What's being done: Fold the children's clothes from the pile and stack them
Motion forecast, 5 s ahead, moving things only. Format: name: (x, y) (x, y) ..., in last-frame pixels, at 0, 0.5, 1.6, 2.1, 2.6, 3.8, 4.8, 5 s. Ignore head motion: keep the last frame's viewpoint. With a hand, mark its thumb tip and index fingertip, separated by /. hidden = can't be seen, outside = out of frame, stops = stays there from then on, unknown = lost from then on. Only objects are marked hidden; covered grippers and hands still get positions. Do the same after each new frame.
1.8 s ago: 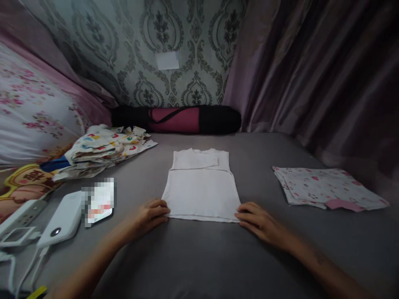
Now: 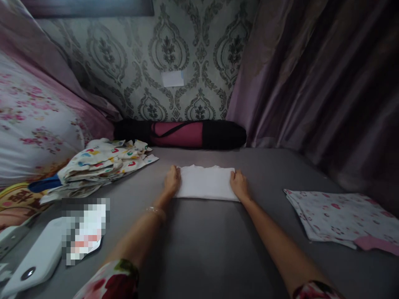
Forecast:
left hand: (179, 168)/(178, 170) (179, 168)/(178, 169) (175, 174)/(172, 182) (177, 186)/(171, 189) (192, 181)/(192, 177) (199, 175)/(197, 168) (201, 173)/(199, 167) (202, 177)/(200, 170)
right hand: (233, 172)/(234, 174) (234, 173)/(234, 174) (240, 177)/(237, 185) (233, 188)/(237, 189) (225, 179)/(222, 175) (201, 177)/(201, 169) (204, 176)/(203, 167) (204, 180)/(202, 171)

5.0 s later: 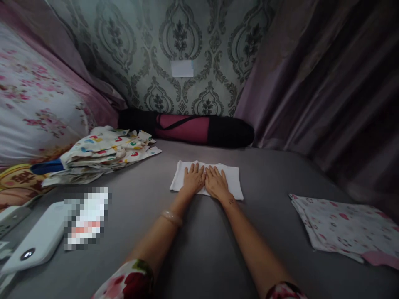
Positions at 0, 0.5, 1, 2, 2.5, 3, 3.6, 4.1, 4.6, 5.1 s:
left hand: (206, 174)/(204, 166) (200, 171)/(194, 164) (194, 170)/(186, 164) (191, 169)/(189, 163) (196, 171)/(194, 166) (183, 169)/(187, 164) (169, 163)/(174, 157) (178, 162)/(182, 157) (199, 169)/(198, 165) (197, 170)/(196, 168)
right hand: (207, 177)/(206, 168) (213, 175)/(215, 166) (217, 174)/(223, 167) (225, 173)/(230, 167) (213, 173)/(218, 166) (197, 170)/(201, 164) (181, 169)/(186, 162) (184, 171)/(189, 162) (210, 173)/(215, 165) (226, 170)/(226, 170)

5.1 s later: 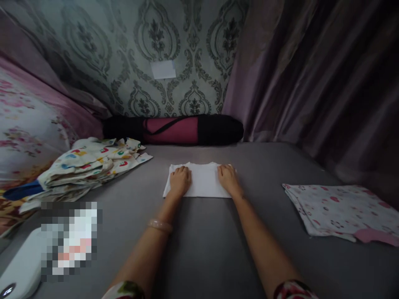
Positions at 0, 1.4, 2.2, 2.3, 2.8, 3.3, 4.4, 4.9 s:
white children's shirt: (203, 180) (203, 172) (205, 183) stops
left hand: (190, 171)/(189, 170) (174, 158)/(175, 161) (169, 192)/(177, 191) (171, 190)/(178, 188) (201, 179)/(201, 171) (201, 179)/(199, 172) (198, 179)/(191, 171) (188, 175)/(184, 170)
right hand: (219, 168)/(219, 168) (236, 160)/(232, 157) (246, 187)/(236, 186) (245, 184)/(234, 181) (204, 179)/(202, 169) (204, 180)/(203, 170) (218, 181)/(218, 172) (225, 177)/(228, 170)

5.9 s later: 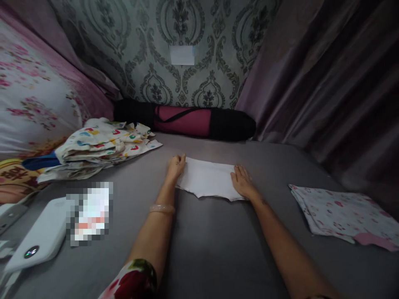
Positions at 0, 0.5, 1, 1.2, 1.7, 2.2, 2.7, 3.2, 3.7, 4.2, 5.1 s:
left hand: (184, 156)/(183, 162) (185, 167)/(182, 170) (185, 171)/(180, 174) (183, 175)/(179, 177) (186, 164)/(185, 165) (212, 175)/(207, 167) (215, 180)/(212, 170) (202, 172)/(194, 163) (198, 171)/(192, 163) (198, 171)/(192, 163) (188, 170)/(179, 172)
right hand: (232, 174)/(235, 167) (233, 173)/(235, 167) (190, 167)/(187, 161) (184, 167)/(185, 159) (198, 169)/(201, 160) (217, 178)/(220, 168) (219, 178)/(220, 169) (231, 174)/(235, 168) (228, 172)/(231, 166) (210, 168)/(211, 162) (243, 184)/(244, 179)

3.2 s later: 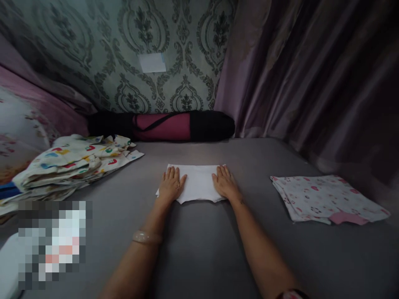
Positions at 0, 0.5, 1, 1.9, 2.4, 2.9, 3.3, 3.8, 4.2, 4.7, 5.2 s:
white children's shirt: (198, 182) (198, 182) (198, 182) (197, 184) (197, 185) (280, 198) (386, 211) (386, 211) (374, 210) (389, 214) (291, 198)
left hand: (185, 177)/(177, 169) (181, 177)/(175, 169) (181, 177)/(175, 169) (170, 177)/(161, 180) unknown
right hand: (214, 175)/(219, 167) (211, 173)/(215, 166) (193, 172)/(193, 165) (228, 182)/(229, 177) (227, 183)/(226, 178) (292, 182)/(290, 182) (374, 183)/(368, 183) (380, 187)/(372, 186) (368, 194)/(362, 195) (341, 187)/(339, 184) (324, 184)/(321, 179)

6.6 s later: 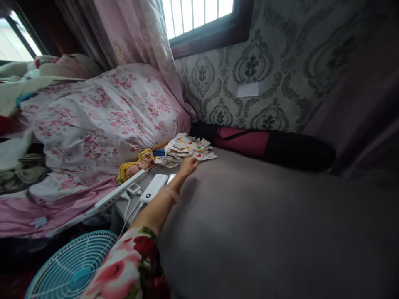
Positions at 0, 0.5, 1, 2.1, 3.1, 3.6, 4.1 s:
children's shirt with colorful print: (186, 146) (185, 147) (192, 144) (285, 212) (289, 225) (300, 226) (273, 202)
left hand: (198, 162)/(199, 164) (170, 151)/(169, 149) (205, 129)/(203, 126) (286, 180)/(284, 175) (266, 173)/(275, 191) (282, 189)/(280, 189) (269, 167)/(264, 168)

